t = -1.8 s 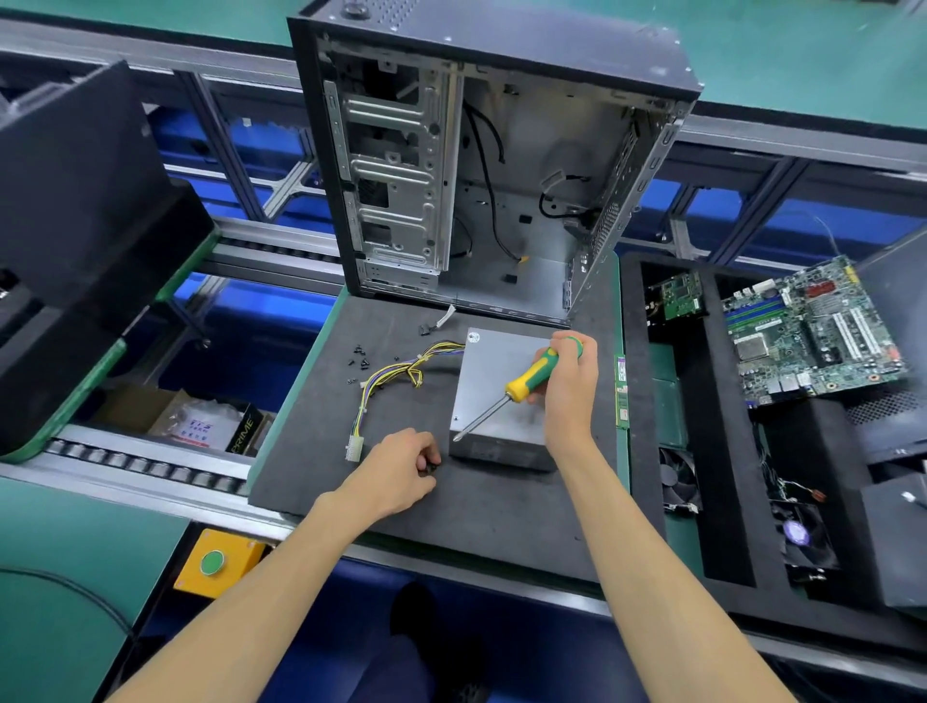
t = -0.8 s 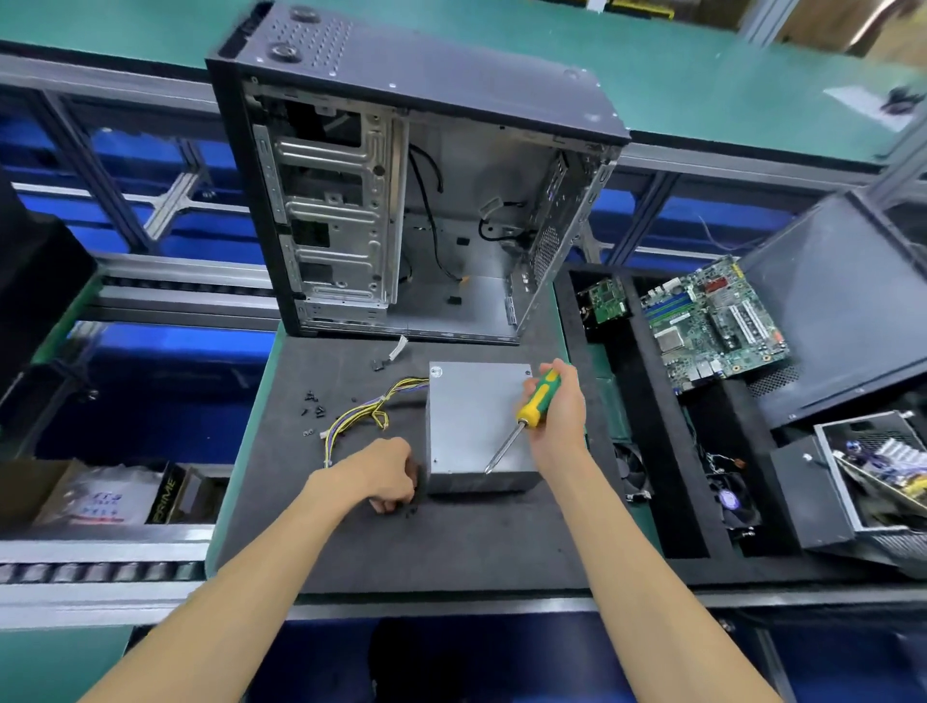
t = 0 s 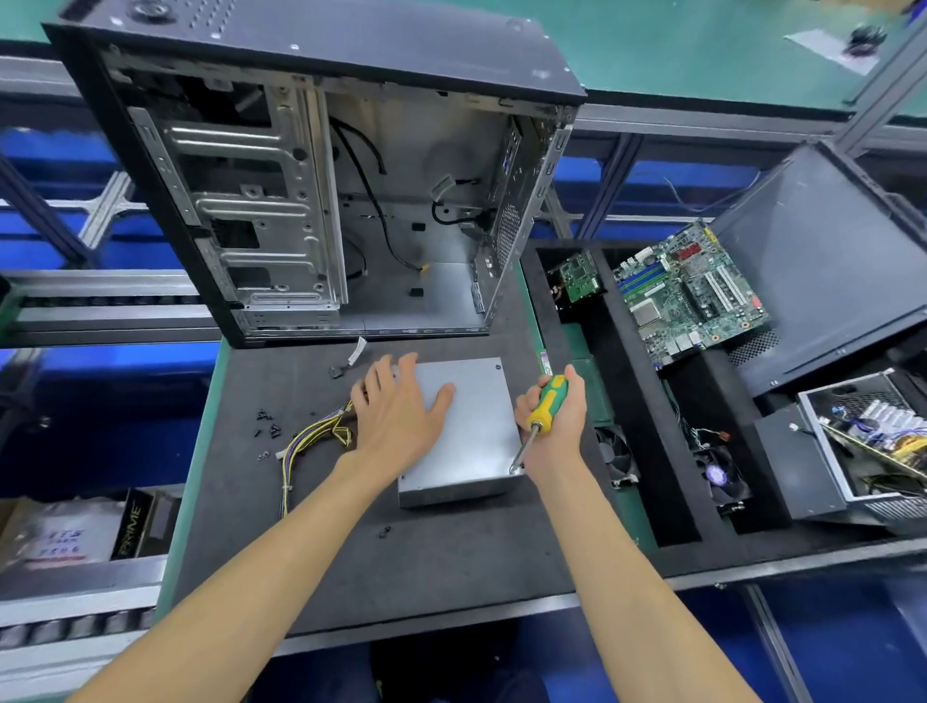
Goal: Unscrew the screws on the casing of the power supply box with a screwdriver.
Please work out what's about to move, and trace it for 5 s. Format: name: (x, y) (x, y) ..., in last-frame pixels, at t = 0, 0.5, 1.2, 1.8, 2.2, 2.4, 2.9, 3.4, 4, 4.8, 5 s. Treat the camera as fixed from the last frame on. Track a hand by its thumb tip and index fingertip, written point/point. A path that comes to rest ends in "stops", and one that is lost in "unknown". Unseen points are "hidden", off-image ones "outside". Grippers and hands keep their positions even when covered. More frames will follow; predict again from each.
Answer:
green and yellow screwdriver: (542, 417) (530, 408) (544, 330) (541, 323) (534, 323) (526, 323) stops
left hand: (446, 381)/(411, 353) (433, 376)/(382, 368) (492, 375)/(497, 352) (505, 364)/(505, 358) (503, 363)/(504, 358) (502, 366)/(502, 359) (501, 362)/(501, 361) (502, 365)/(499, 360) (500, 360)/(503, 360) stops
right hand: (561, 366)/(540, 384) (543, 354)/(531, 372) (578, 261)/(580, 278) (569, 262)/(572, 275) (553, 263)/(559, 272) (537, 264)/(548, 273) (524, 269)/(538, 276) (527, 271)/(542, 280) (537, 272)/(549, 280) (523, 275)/(539, 283) (526, 275)/(539, 282)

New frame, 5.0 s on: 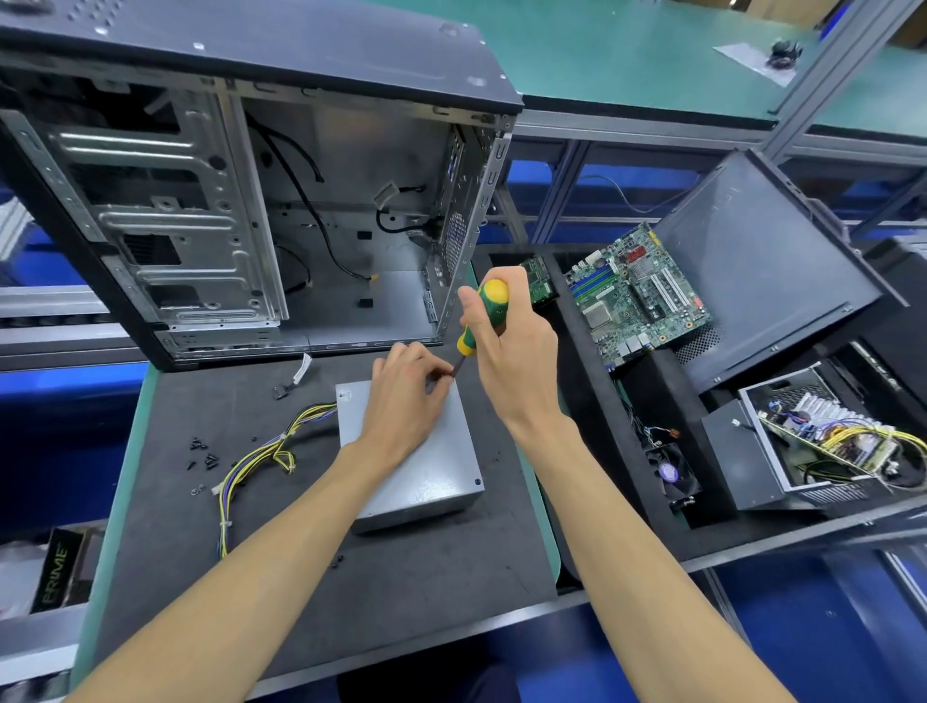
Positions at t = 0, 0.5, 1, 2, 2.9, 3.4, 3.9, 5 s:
left hand: (448, 372)/(452, 375) (458, 381)/(453, 370) (466, 389)/(450, 366) stops
right hand: (468, 288)/(484, 295) (458, 284)/(481, 297) (456, 285)/(471, 291) (454, 276)/(469, 262) (473, 288)/(475, 254) (456, 284)/(452, 248) (462, 306)/(449, 247) (455, 300)/(462, 251)

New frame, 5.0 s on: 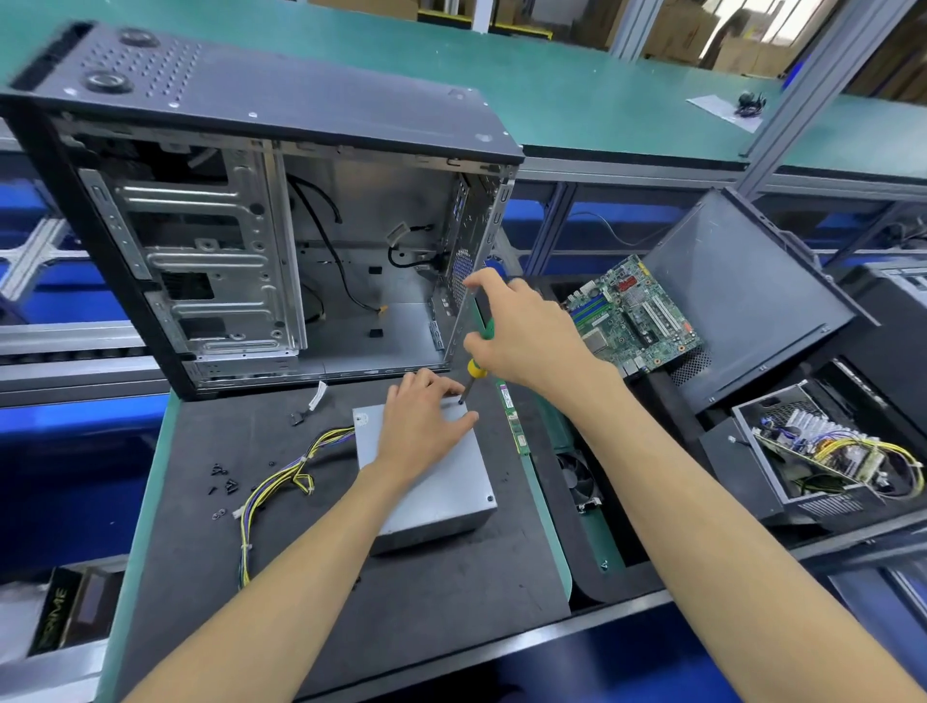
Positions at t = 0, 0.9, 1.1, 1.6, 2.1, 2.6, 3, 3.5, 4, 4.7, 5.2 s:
green and yellow screwdriver: (477, 365) (477, 365) (483, 368) (478, 366) (480, 363) (480, 367) (477, 363) (479, 366) (510, 363) (416, 458) (425, 483)
small black screw: (461, 401) (460, 400) (461, 400) (459, 400) (460, 400) (460, 401) (460, 401) (462, 399) (462, 403) (402, 503) (352, 588)
left hand: (473, 409)/(460, 389) (475, 409)/(461, 391) (475, 410)/(462, 391) (460, 404)/(462, 396) (456, 403)/(462, 397) (458, 402)/(462, 396) (454, 405)/(460, 388) (457, 401)/(460, 396) (460, 392)/(456, 397) (359, 505)/(357, 498) (342, 601)/(345, 597)
right hand: (466, 326)/(472, 282) (465, 328)/(472, 288) (479, 323)/(477, 295) (468, 317)/(478, 300) (473, 328)/(480, 295) (475, 317)/(475, 297) (464, 326)/(464, 287) (475, 315)/(481, 290) (523, 321)/(555, 294) (440, 389)/(438, 410) (444, 408)/(446, 427)

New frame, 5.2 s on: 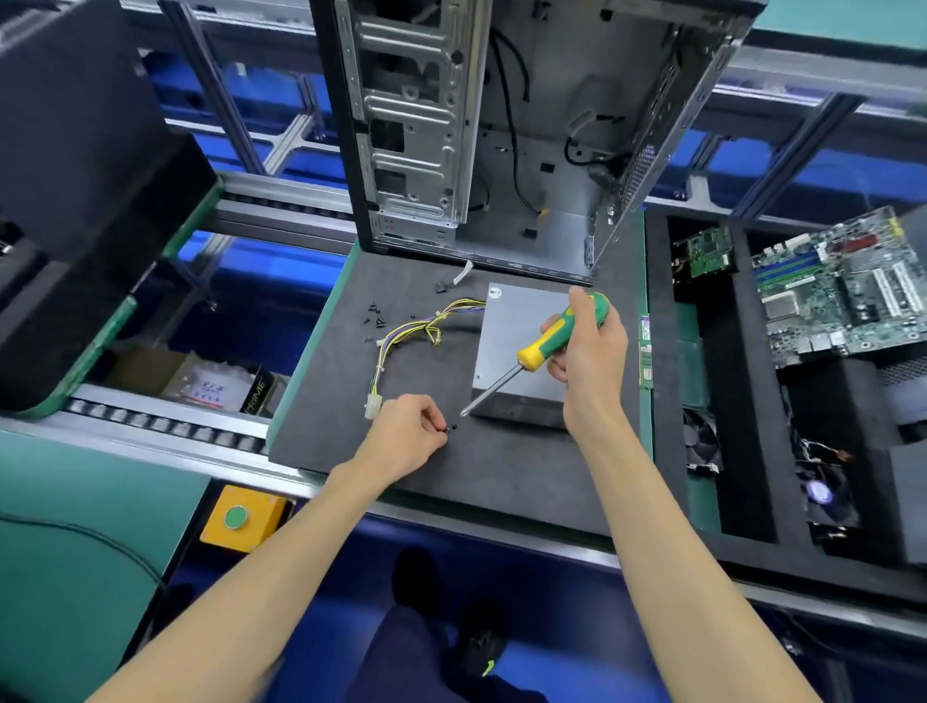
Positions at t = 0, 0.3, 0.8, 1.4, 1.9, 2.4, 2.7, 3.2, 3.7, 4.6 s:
green and yellow screwdriver: (535, 355) (584, 345) (664, 345) (667, 354) (669, 355) (640, 354) (629, 346) (626, 343) (646, 356) (636, 352)
left hand: (437, 438)/(440, 434) (435, 369)/(447, 373) (592, 402)/(590, 385) (597, 401)/(594, 387) (598, 400)/(596, 386) (599, 400)/(596, 393) (597, 391)/(592, 391) (598, 394)/(584, 393) (590, 405)/(594, 388) (608, 386)/(599, 383)
right hand: (574, 290)/(570, 310) (641, 266)/(621, 290) (718, 268)/(726, 282) (719, 282)/(728, 289) (717, 281)/(731, 287) (648, 289)/(669, 288) (619, 294)/(638, 292) (612, 297)/(642, 301) (718, 274)/(671, 299) (662, 258)/(634, 285)

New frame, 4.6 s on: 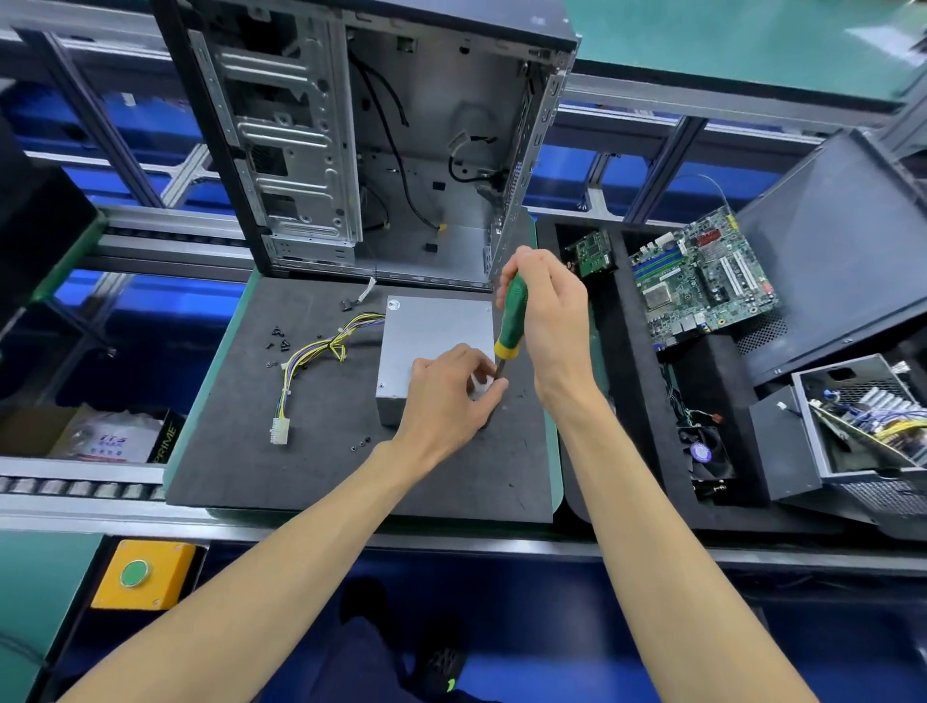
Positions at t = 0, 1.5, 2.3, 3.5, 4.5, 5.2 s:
green and yellow screwdriver: (508, 344) (502, 339) (511, 340) (523, 336) (441, 365) (425, 394)
left hand: (502, 380)/(493, 378) (503, 373)/(485, 375) (513, 369)/(489, 368) (494, 391)/(492, 387) (368, 423)/(371, 426) (359, 436)/(365, 435)
right hand: (518, 258)/(499, 284) (508, 251)/(481, 285) (505, 260)/(514, 277) (548, 248)/(529, 277) (496, 289)/(461, 297) (472, 318)/(439, 328)

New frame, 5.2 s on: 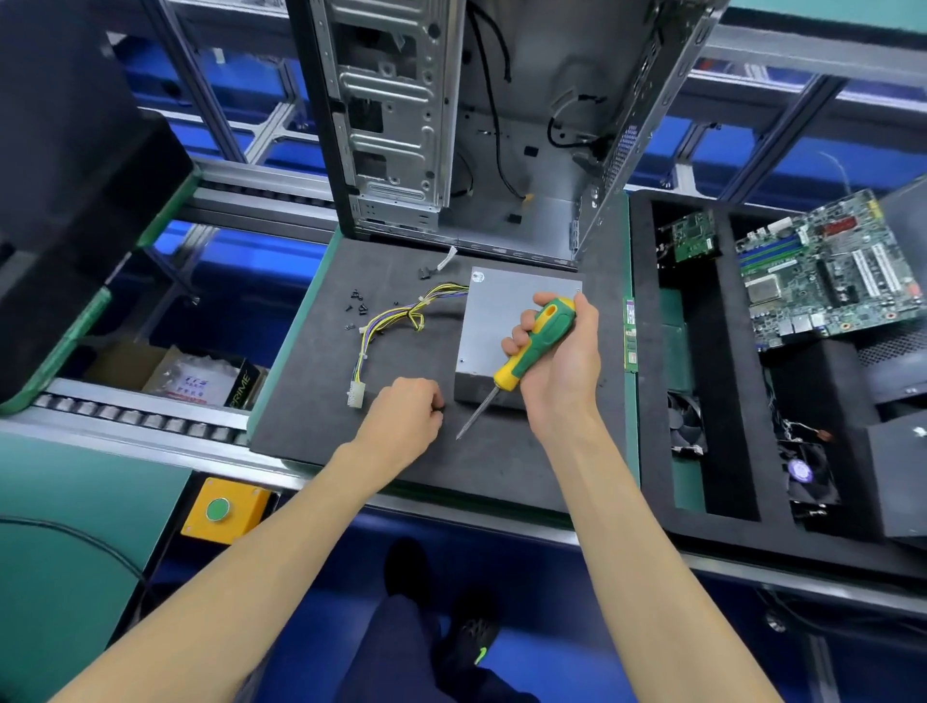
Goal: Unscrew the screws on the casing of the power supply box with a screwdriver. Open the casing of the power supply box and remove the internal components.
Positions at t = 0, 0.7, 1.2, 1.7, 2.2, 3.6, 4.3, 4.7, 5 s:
green and yellow screwdriver: (511, 374) (638, 389) (772, 418) (744, 407) (687, 411) (665, 396) stops
gray metal power supply box: (510, 335) (510, 335) (510, 335) (510, 335) (510, 335) (507, 342) (522, 329) (502, 330) (487, 330)
left hand: (431, 408)/(436, 407) (541, 464)/(543, 464) (611, 433)/(617, 439) (593, 431)/(616, 426) (603, 408)/(630, 430) (585, 358)/(535, 295) (560, 308)/(511, 279) (520, 288)/(503, 306) (471, 304)/(469, 301)
right hand: (568, 298)/(533, 305) (679, 321)/(639, 322) (810, 387)/(771, 374) (776, 364)/(735, 361) (653, 355)/(656, 359) (578, 323)/(570, 336) (553, 278)/(584, 295) (518, 269)/(538, 287) (482, 270)/(516, 284)

